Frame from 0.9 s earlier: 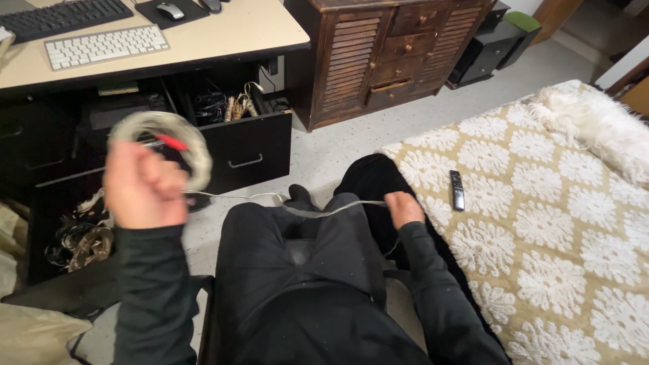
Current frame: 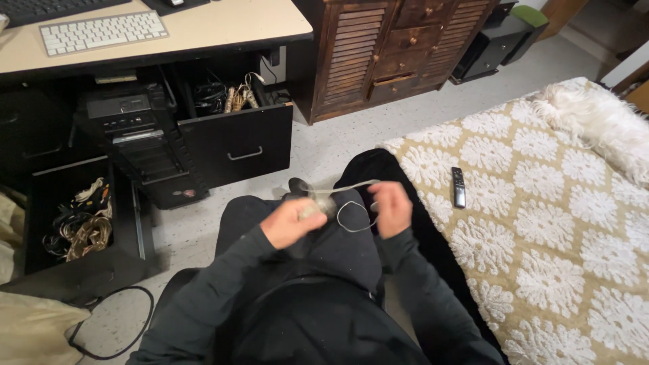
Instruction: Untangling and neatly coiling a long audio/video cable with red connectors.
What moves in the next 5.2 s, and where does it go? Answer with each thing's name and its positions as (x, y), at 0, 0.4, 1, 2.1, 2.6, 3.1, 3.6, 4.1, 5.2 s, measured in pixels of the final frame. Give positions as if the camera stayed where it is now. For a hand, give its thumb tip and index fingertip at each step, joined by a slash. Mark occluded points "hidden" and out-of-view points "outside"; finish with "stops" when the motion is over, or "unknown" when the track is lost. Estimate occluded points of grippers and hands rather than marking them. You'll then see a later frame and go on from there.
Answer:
beige audio/video cable with red connectors: (320, 205) (334, 213) (283, 186) (320, 198) (286, 178) (310, 198) (297, 197) (324, 206) (329, 225)
left hand: (313, 206)/(312, 209) (318, 215)/(317, 229) (281, 175)/(294, 174) (301, 187)/(306, 205) (257, 164)/(279, 162) (288, 184)/(312, 168) (276, 177)/(294, 157) (309, 201)/(328, 209) (329, 240)/(320, 229)
right hand: (380, 193)/(371, 194) (402, 185)/(401, 187) (319, 245)/(306, 248) (352, 209)/(340, 207) (309, 263)/(308, 267) (322, 227)/(315, 215) (310, 255)/(306, 259) (342, 213)/(337, 214) (336, 225)/(342, 212)

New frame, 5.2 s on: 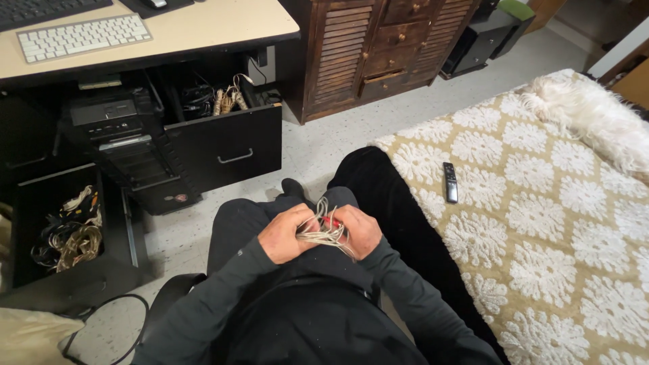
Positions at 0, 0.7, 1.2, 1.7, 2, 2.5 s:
beige audio/video cable with red connectors: (322, 229) (323, 231) (320, 234) (276, 190) (276, 200) (319, 244)
left hand: (322, 244)/(314, 234) (312, 224)/(325, 217) (322, 249)/(318, 259) (266, 180)/(286, 169) (269, 183)/(284, 170) (320, 254)/(323, 254)
right hand: (329, 229)/(334, 216) (349, 217)/(338, 212) (345, 213)/(343, 212) (313, 244)/(300, 243) (313, 261)/(306, 261) (403, 182)/(397, 186)

